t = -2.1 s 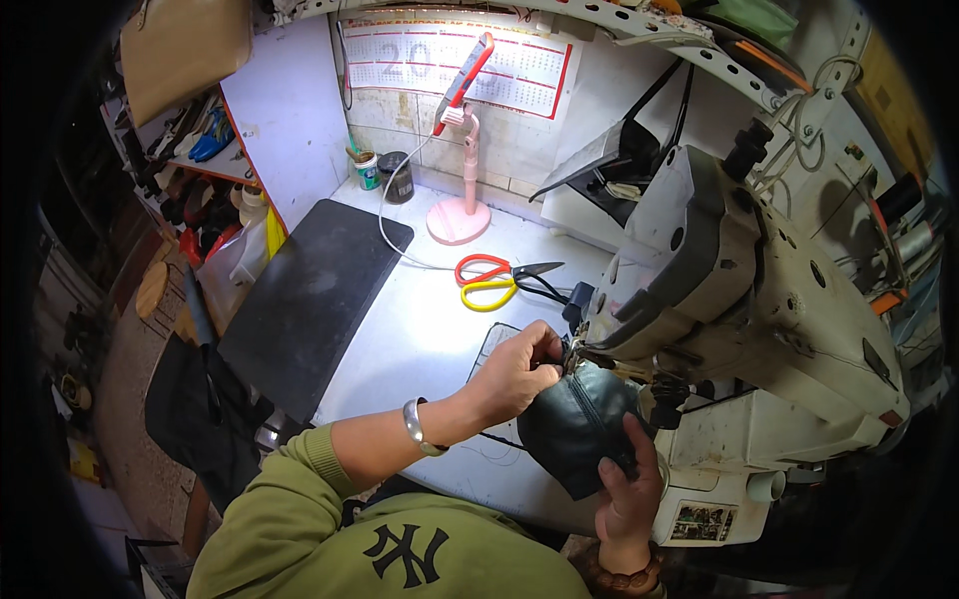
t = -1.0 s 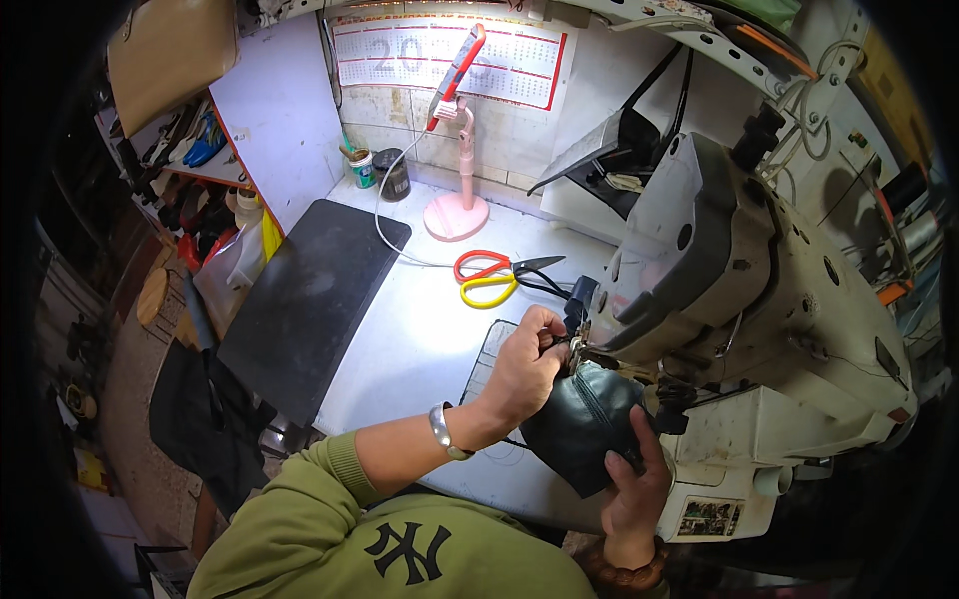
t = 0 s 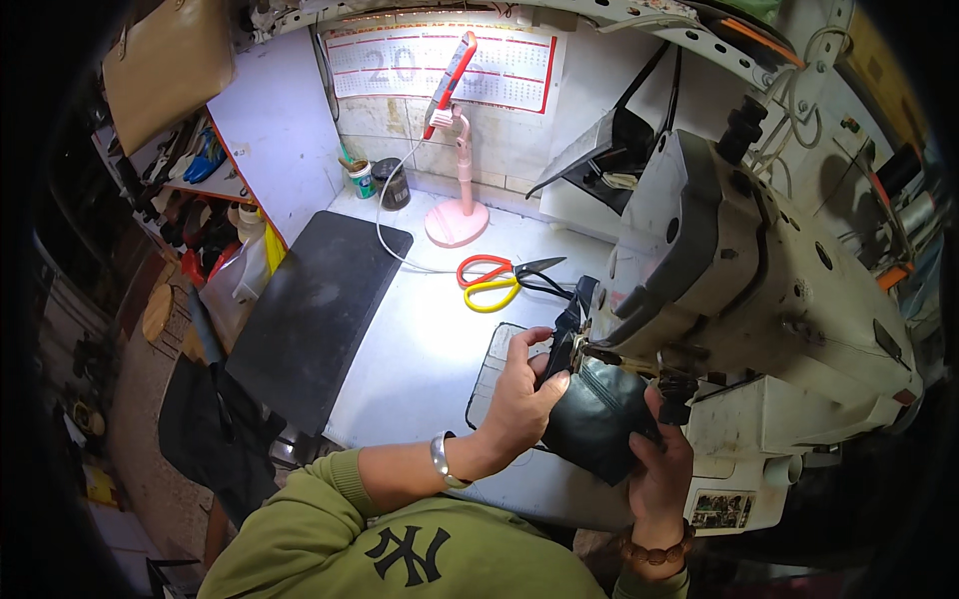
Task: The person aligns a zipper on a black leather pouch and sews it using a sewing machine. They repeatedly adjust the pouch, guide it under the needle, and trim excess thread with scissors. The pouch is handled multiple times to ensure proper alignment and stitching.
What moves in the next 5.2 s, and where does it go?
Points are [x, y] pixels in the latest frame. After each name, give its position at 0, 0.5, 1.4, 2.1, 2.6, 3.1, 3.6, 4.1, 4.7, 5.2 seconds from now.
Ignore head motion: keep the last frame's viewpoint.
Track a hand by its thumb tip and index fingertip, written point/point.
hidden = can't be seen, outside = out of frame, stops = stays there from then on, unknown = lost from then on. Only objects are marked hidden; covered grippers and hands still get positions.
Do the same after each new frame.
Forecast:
left hand: [564, 376]/[550, 336] [565, 370]/[553, 331] [564, 361]/[549, 327] [562, 358]/[547, 325] [559, 360]/[547, 324] [563, 369]/[553, 338] [565, 372]/[577, 373] stops
right hand: [632, 437]/[648, 397] [638, 437]/[647, 395] [639, 433]/[648, 387] [659, 444]/[669, 396] [914, 439]/[925, 415] unknown

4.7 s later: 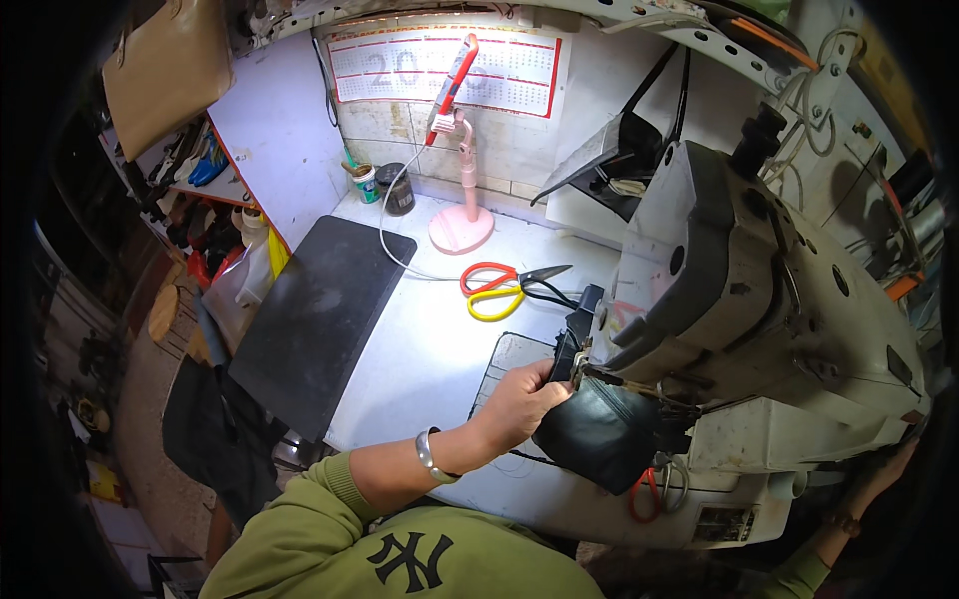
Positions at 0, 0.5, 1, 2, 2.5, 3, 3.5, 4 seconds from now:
left hand: [568, 386]/[579, 388] [569, 390]/[577, 391] [563, 384]/[578, 385] [565, 359]/[579, 375] [560, 358]/[580, 366] [564, 359]/[581, 368] [576, 394]/[574, 359] [576, 400]/[574, 361]
right hand: [912, 441]/[913, 424] [934, 365]/[933, 357] [937, 388]/[940, 373] unknown

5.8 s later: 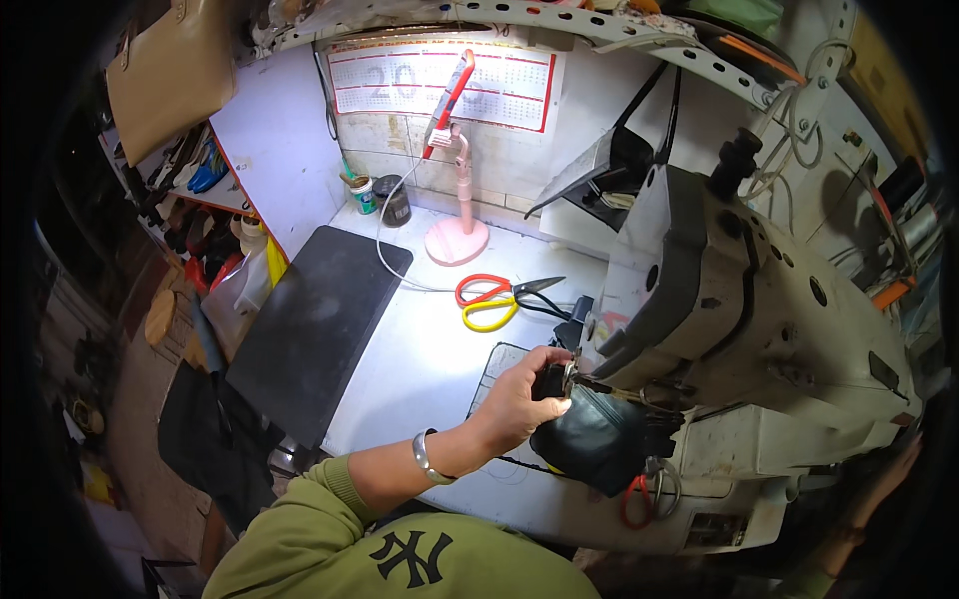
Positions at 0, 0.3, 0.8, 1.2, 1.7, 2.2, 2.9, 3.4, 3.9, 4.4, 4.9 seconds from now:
left hand: [568, 405]/[573, 364] [570, 404]/[571, 364] [572, 404]/[573, 365] [569, 405]/[569, 369] [569, 406]/[569, 366] [569, 404]/[570, 366] [566, 412]/[572, 359] [564, 413]/[569, 359] [569, 420]/[568, 369] stops
right hand: [910, 435]/[917, 419] [910, 421]/[925, 404] [918, 428]/[925, 417] [899, 448]/[907, 444] [888, 456]/[891, 446] [790, 501]/[816, 487] [774, 485]/[794, 477] [775, 486]/[795, 478] [775, 485]/[795, 476] [777, 486]/[794, 477] [863, 478]/[888, 463]

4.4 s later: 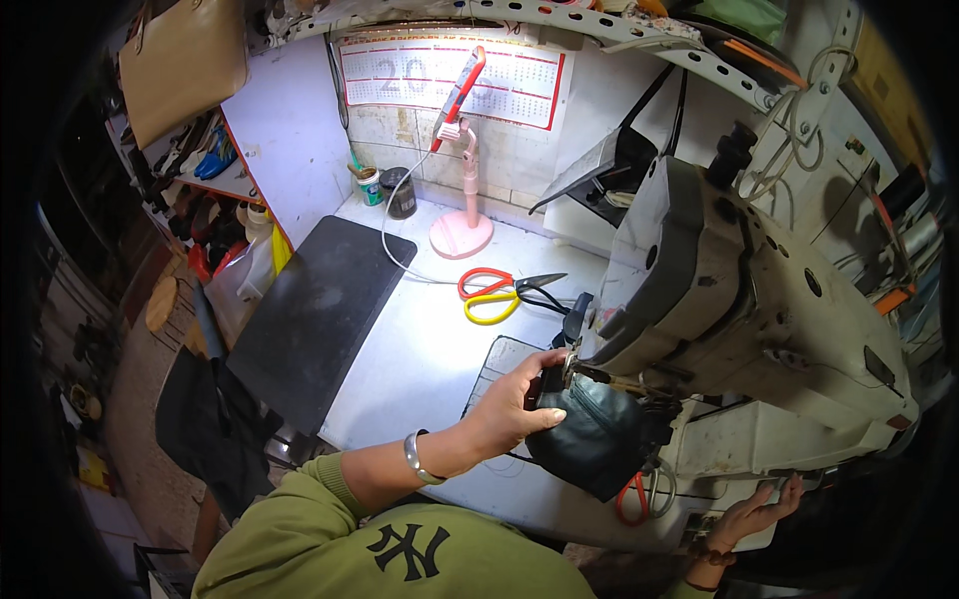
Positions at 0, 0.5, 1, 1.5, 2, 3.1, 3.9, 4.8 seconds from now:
black leather piece with zipper: [589, 434] [591, 435] [593, 433] [594, 432] [596, 431] [483, 472] [496, 487] [492, 493]
small metal thread snips: hidden hidden hidden hidden hidden hidden [583, 479] [537, 478]
left hand: [568, 417]/[568, 360] [564, 418]/[567, 356] [566, 417]/[569, 353] [566, 407]/[545, 353] [569, 387]/[565, 386] [488, 450]/[504, 417] [515, 477]/[539, 447] [506, 479]/[530, 468]
right hand: [771, 488]/[789, 480] [858, 482]/[883, 468] [925, 387]/[927, 372] [929, 377]/[928, 365] [931, 403]/[929, 393] [599, 471]/[608, 445] [587, 488]/[584, 473] [533, 490]/[552, 472]

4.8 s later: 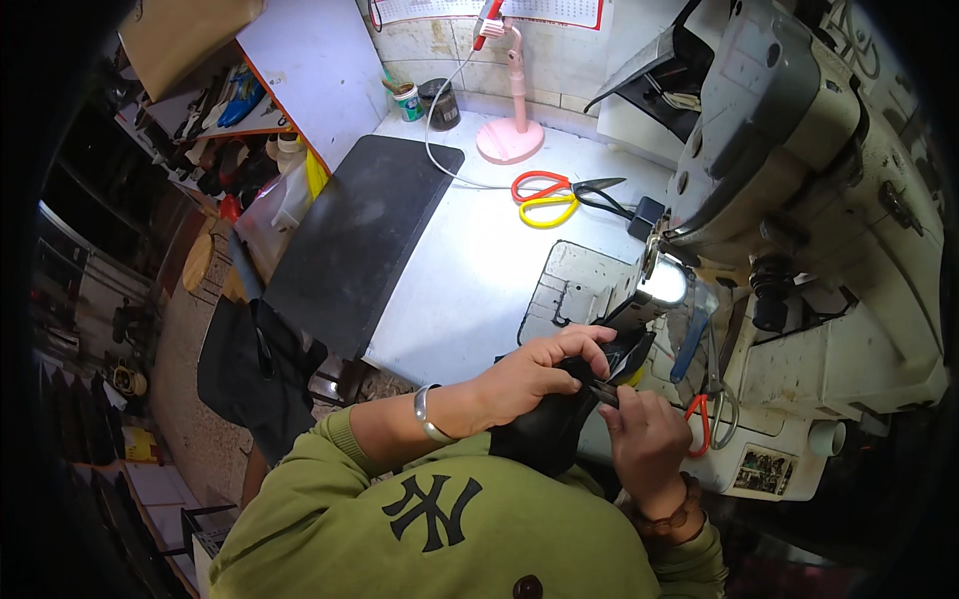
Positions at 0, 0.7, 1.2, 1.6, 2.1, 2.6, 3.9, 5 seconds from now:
black leather piece with zipper: [557, 410] [555, 410] [564, 406] [554, 388] [563, 350] [570, 352] [546, 365] [491, 300]
small metal thread snips: [605, 394] [615, 391] [599, 396] [655, 383] [608, 388] [609, 393] [553, 461] [539, 400]
left hand: [572, 394]/[601, 380] [582, 387]/[581, 376] [587, 380]/[584, 379] [553, 392]/[551, 366] [546, 409]/[556, 409] [548, 406]/[558, 414] [484, 405]/[496, 411] [452, 351]/[466, 333]
right hand: [601, 408]/[622, 387] [607, 406]/[629, 388] [593, 408]/[614, 394] [641, 390]/[662, 378] [611, 399]/[629, 392] [603, 403]/[625, 395] [557, 441]/[559, 419] [546, 401]/[530, 386]

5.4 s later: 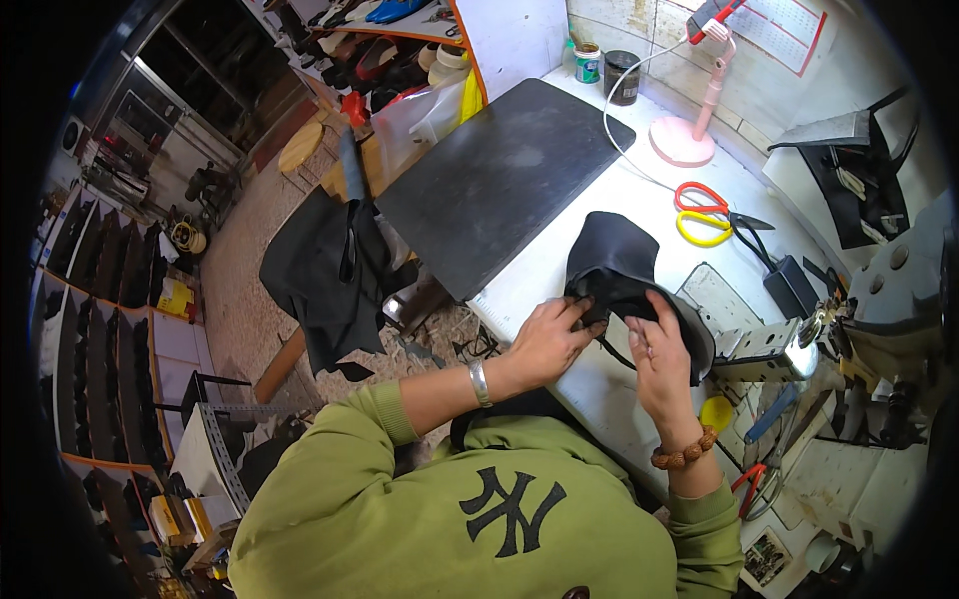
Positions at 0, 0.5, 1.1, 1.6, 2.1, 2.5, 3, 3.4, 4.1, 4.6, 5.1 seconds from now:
black leather piece with zipper: [626, 285] [627, 278] [628, 272] [626, 275] [623, 276] [624, 272] [619, 278] [619, 281] [622, 277] [639, 321] [622, 332]
small metal thread snips: [638, 338] [693, 308] [677, 298] [634, 344] [622, 342] [621, 324] [618, 346] [620, 357] [631, 376] [720, 433] [666, 392]
left hand: [584, 341]/[602, 322] [584, 347]/[606, 332] [578, 340]/[592, 325] [587, 329]/[606, 318] [589, 338]/[609, 322] [587, 339]/[607, 327] [590, 338]/[605, 325] [593, 337]/[604, 323] [599, 335]/[603, 326] [631, 271]/[650, 264] [623, 316]/[637, 289]
right hand: [635, 335]/[630, 322] [672, 301]/[662, 298] [659, 293]/[648, 294] [638, 339]/[639, 323] [640, 340]/[636, 321] [643, 318]/[630, 296] [632, 343]/[627, 330] [626, 350]/[620, 337] [650, 363]/[649, 337] [710, 418]/[723, 404] [649, 391]/[664, 374]

